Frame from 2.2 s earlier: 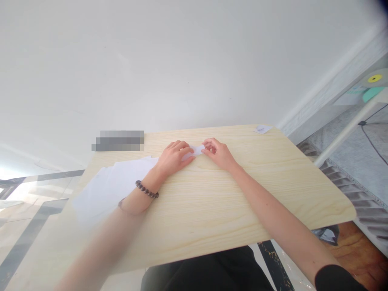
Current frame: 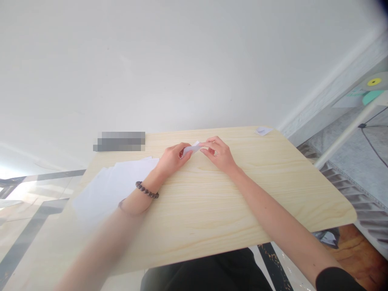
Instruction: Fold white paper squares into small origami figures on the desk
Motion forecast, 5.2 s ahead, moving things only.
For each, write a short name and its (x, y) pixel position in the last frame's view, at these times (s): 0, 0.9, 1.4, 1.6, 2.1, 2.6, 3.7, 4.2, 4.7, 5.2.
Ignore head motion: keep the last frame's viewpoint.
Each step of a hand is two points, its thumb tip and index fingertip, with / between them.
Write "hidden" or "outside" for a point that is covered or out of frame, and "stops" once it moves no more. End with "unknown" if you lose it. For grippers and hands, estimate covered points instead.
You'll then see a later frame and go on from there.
folded white origami paper: (193, 148) (197, 149) (197, 151) (196, 149) (197, 146) (196, 146) (194, 146) (192, 150) (187, 160) (183, 163)
left hand: (191, 152)/(191, 148) (193, 155)/(196, 152) (192, 155)/(195, 153) (191, 155)/(194, 151) (189, 153)/(193, 149) (189, 153)/(192, 150) (187, 150)/(189, 146) (192, 153)/(187, 157) (192, 153)/(193, 155) (191, 153)/(192, 157)
right hand: (204, 151)/(200, 147) (203, 152)/(198, 151) (201, 154)/(198, 155) (202, 153)/(198, 154) (204, 150)/(201, 143) (204, 150)/(202, 152) (206, 150)/(203, 149) (204, 149)/(202, 148) (201, 155)/(198, 154) (200, 156)/(195, 156)

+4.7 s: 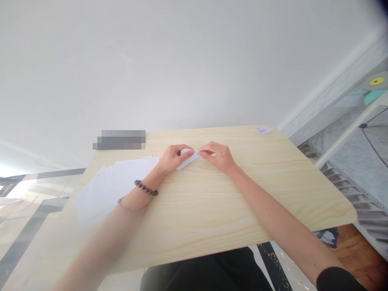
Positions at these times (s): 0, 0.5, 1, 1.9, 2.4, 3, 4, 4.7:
right hand: (201, 155)/(199, 154) (200, 156)/(195, 155) (202, 157)/(200, 156) (200, 160)/(200, 164) (203, 160)/(199, 163) stops

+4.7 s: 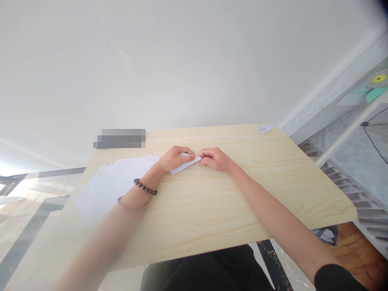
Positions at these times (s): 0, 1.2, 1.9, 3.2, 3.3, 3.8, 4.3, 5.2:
folded white origami paper: (186, 164) (185, 164) (185, 165) (200, 149) stops
left hand: (195, 157)/(195, 159) (195, 158)/(195, 160) (196, 158)/(196, 160) (194, 153)/(189, 152) (194, 152)/(191, 153) (191, 148)/(194, 149) (193, 153)/(192, 149) (193, 153)/(192, 152)
right hand: (203, 161)/(199, 164) (203, 159)/(200, 164) (200, 160)/(200, 164) (205, 151)/(205, 145) (206, 151)/(205, 147) (204, 153)/(200, 152) stops

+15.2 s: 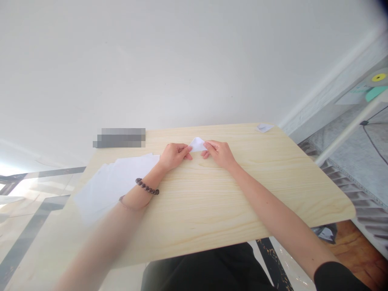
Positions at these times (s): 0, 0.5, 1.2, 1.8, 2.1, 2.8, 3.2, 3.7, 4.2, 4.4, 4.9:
folded white origami paper: (198, 145) (197, 147) (195, 152) (193, 157) (193, 156) (194, 150) (196, 147) (194, 147) (197, 149) (197, 147) (199, 151)
left hand: (192, 148)/(191, 157) (193, 151)/(190, 162) (193, 151)/(189, 162) (194, 150)/(191, 158) (193, 149)/(192, 157) (187, 143)/(193, 142) (195, 153)/(195, 140) (194, 150)/(195, 143) (194, 149)/(193, 145) (194, 149)/(193, 143) (195, 154)/(197, 143)
right hand: (206, 144)/(202, 150) (204, 147)/(202, 153) (201, 152)/(199, 155) (199, 154)/(199, 158) (200, 153)/(199, 158) (203, 149)/(202, 153) (204, 146)/(201, 149) (198, 155)/(196, 145) (201, 149)/(198, 148) (204, 147)/(200, 147) (203, 149)/(204, 153)

